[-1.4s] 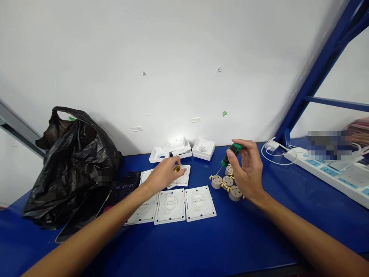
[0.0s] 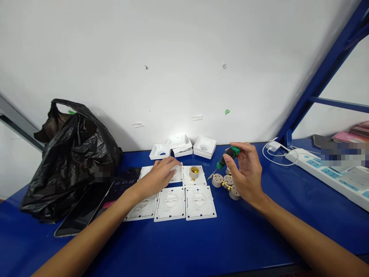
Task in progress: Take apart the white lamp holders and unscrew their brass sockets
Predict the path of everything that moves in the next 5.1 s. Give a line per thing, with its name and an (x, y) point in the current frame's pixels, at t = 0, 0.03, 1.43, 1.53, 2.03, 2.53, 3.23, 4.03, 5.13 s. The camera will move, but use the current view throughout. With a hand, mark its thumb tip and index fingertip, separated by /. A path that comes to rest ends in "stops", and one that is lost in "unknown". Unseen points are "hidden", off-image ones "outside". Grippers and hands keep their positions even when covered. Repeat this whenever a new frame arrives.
green and black screwdriver: (224, 160) (225, 160) (234, 156) (233, 156) (232, 157) (230, 158) (216, 176) (209, 182) (207, 184)
round brass lamp socket: (194, 172) (194, 172) (210, 235) (207, 232) (199, 196) (198, 194) (201, 202) stops
white square base plate: (194, 176) (194, 176) (217, 246) (212, 242) (203, 204) (201, 200) (205, 208) (206, 211) (207, 211)
white square base plate: (199, 202) (199, 202) (199, 202) (200, 197) (195, 175) stops
left hand: (177, 171)/(183, 168) (179, 171)/(184, 167) (220, 264)/(224, 233) (218, 263)/(223, 236) (205, 206)/(209, 196) (201, 201)/(197, 183) (209, 212)/(200, 199) (210, 214)/(201, 203) (210, 214)/(202, 204)
right hand: (225, 156)/(229, 146) (225, 156)/(229, 146) (237, 148)/(244, 139) (237, 148)/(242, 139) (236, 149)/(242, 139) (233, 151)/(239, 141) (217, 168)/(218, 154) (209, 179)/(204, 162) (212, 180)/(201, 173)

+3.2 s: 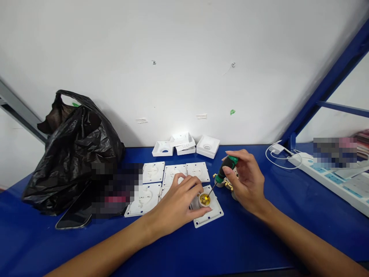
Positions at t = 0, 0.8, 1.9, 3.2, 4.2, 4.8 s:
green and black screwdriver: (221, 175) (215, 181) (214, 183) (214, 180) stops
left hand: (211, 211)/(202, 198) (212, 213)/(204, 202) (212, 214)/(204, 203) (211, 213)/(203, 204) (211, 213)/(203, 204) (208, 215)/(207, 206)
right hand: (223, 168)/(225, 154) (214, 178)/(211, 161) (219, 179)/(208, 172) (222, 172)/(212, 164) (218, 174)/(209, 154) (216, 182)/(210, 161)

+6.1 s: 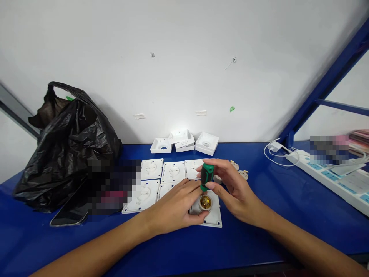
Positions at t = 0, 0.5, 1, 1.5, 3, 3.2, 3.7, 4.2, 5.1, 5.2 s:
green and black screwdriver: (206, 180) (208, 185) (208, 187) (210, 184) (213, 182) stops
left hand: (206, 211)/(208, 199) (206, 211)/(210, 199) (206, 212)/(211, 198) (206, 213)/(208, 201) (212, 217)/(207, 202) stops
right hand: (208, 188)/(202, 164) (211, 186)/(205, 171) (213, 189)/(204, 174) (217, 181)/(204, 171) (219, 181)/(210, 167) (219, 178)/(211, 164) (220, 179)/(213, 164) (222, 179)/(216, 168) (222, 184)/(212, 171) (221, 182)/(211, 168)

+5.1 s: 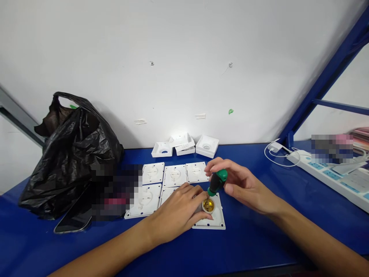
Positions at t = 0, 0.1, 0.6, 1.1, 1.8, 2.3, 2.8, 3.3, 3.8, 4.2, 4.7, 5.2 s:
right hand: (222, 186)/(212, 173) (221, 185)/(211, 171) (217, 185)/(206, 164) (216, 177)/(208, 161) (213, 180)/(215, 163) (212, 179)/(216, 162) (212, 180)/(215, 162) (214, 180)/(212, 162) (221, 188)/(209, 173) (221, 175)/(208, 161) (219, 181)/(207, 162) (219, 180)/(206, 160)

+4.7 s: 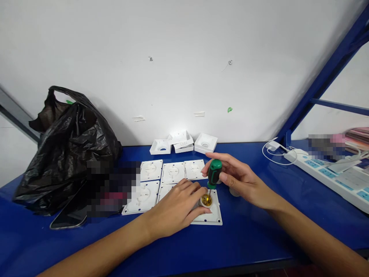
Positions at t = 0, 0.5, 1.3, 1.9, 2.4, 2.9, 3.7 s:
green and black screwdriver: (213, 177) (213, 176) (236, 149) (244, 141) (243, 141) (241, 144) (222, 170)
round brass lamp socket: (206, 201) (206, 201) (204, 187) (214, 175) (221, 168) stops
white square base plate: (206, 207) (206, 208) (203, 200) stops
left hand: (213, 211)/(207, 199) (212, 211)/(208, 198) (209, 196)/(208, 183) (212, 157)/(222, 163) (212, 165)/(217, 161) (213, 188)/(211, 184) (203, 210)/(200, 189)
right hand: (217, 177)/(205, 158) (216, 176)/(205, 156) (244, 137)/(244, 127) (247, 132)/(249, 126) (247, 132)/(249, 126) (240, 135)/(241, 126) (214, 156)/(212, 151)

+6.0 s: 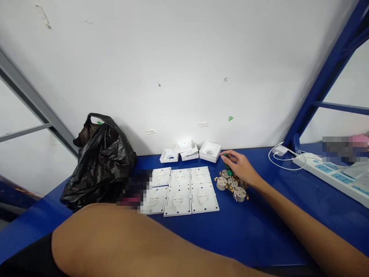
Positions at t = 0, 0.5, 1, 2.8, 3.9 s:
green and black screwdriver: (230, 175) (230, 172) (229, 168) (241, 168) (249, 179)
right hand: (222, 156)/(220, 155) (221, 156)/(219, 156) (221, 156)/(219, 156) (226, 157)/(224, 155) (230, 163)/(228, 160)

